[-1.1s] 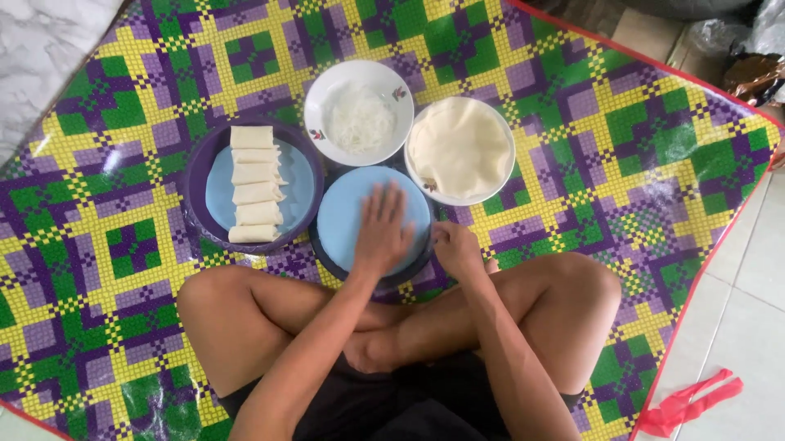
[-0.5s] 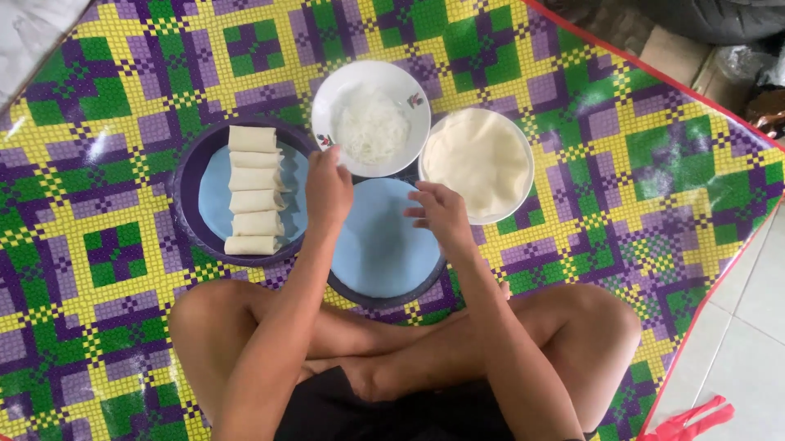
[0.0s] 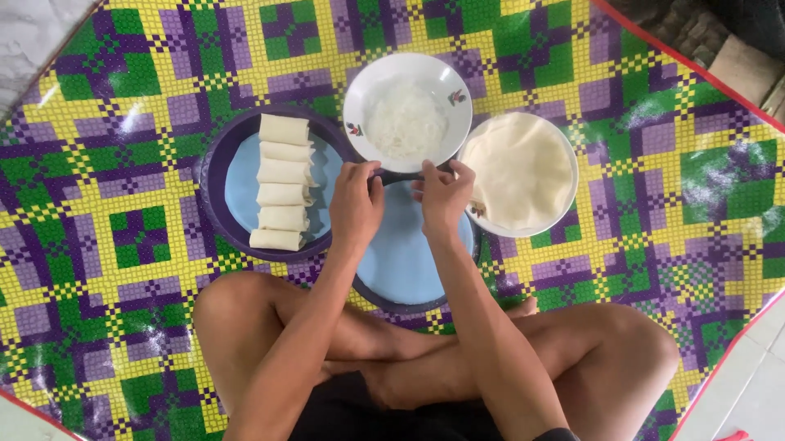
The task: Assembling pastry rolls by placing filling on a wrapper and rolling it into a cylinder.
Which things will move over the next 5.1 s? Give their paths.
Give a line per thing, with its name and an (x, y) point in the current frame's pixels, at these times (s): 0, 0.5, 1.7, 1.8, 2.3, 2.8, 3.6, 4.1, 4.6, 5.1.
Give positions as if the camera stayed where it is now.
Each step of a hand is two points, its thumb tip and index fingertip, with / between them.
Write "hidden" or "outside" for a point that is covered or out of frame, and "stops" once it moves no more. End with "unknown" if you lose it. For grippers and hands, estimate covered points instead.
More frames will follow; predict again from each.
white floral bowl of shredded filling: (407, 113) (426, 210) (428, 267) (426, 266) (419, 272) (421, 265) (424, 268) (430, 274) (424, 266) (421, 277)
left hand: (377, 180)/(377, 168) (393, 228)/(406, 212) (417, 252)/(413, 226) (406, 250)/(404, 226) (363, 251)/(358, 230) (370, 260)/(360, 238) (428, 266)/(433, 251) (439, 271)/(430, 242) (381, 261)/(379, 240) (369, 264)/(365, 247)
right hand: (428, 163)/(453, 164) (482, 245)/(479, 235) (456, 273)/(460, 235) (418, 293)/(437, 231) (425, 270)/(425, 234) (420, 263)/(414, 240) (480, 273)/(477, 257) (481, 268)/(477, 255) (408, 275)/(406, 243) (428, 282)/(423, 240)

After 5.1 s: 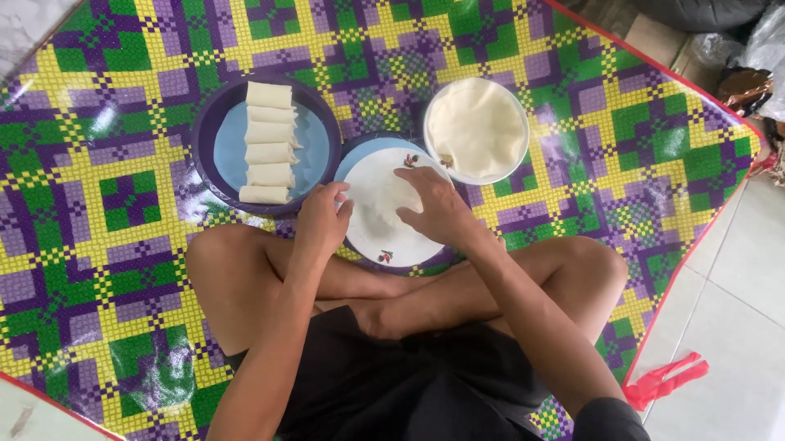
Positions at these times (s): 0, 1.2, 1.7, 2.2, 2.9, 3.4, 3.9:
left hand: (349, 200)/(345, 189) (335, 206)/(332, 197) (341, 199)/(336, 191) (335, 216)/(328, 201) (339, 217)/(333, 204) (338, 216)/(333, 206) (342, 215)/(340, 208)
right hand: (402, 209)/(395, 172) (405, 205)/(398, 192) (435, 211)/(421, 189) (389, 244)/(375, 232) (408, 235)/(388, 229) (459, 234)/(431, 225) (440, 241)/(420, 217)

